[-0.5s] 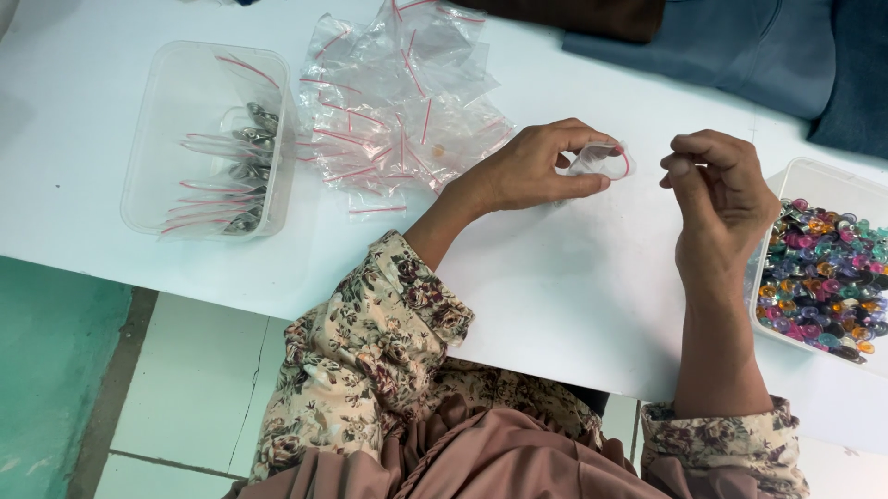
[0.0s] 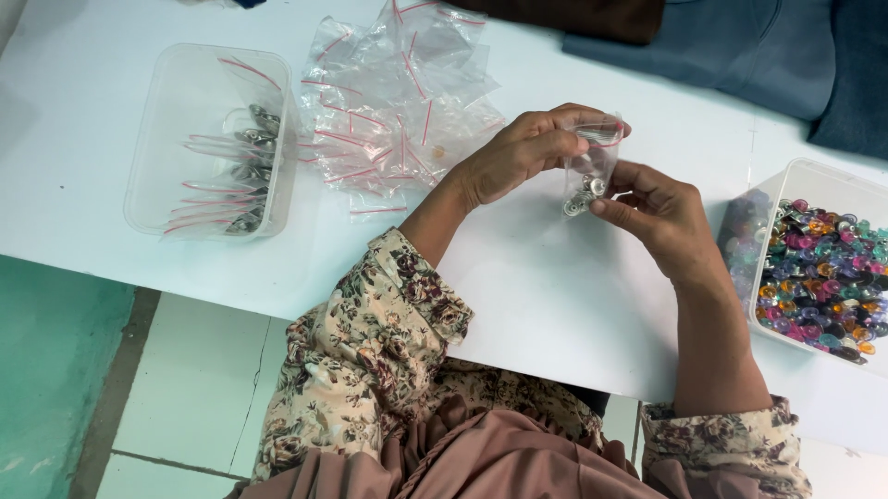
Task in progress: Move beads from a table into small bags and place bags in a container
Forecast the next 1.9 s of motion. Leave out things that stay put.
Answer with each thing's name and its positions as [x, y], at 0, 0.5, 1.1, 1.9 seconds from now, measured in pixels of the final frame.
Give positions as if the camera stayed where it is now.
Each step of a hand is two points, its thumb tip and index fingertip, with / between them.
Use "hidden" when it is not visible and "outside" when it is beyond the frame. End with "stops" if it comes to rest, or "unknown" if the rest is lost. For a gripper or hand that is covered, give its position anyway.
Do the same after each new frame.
small clear zip bag with silver beads: [591, 169] [632, 132] [621, 144] [630, 141]
left hand: [590, 145]/[625, 126] [607, 176]/[613, 148] [606, 188]/[606, 163] [603, 190]/[594, 176]
right hand: [587, 210]/[594, 171] [619, 171]/[617, 168] [617, 170]/[619, 163] [640, 158]/[633, 154]

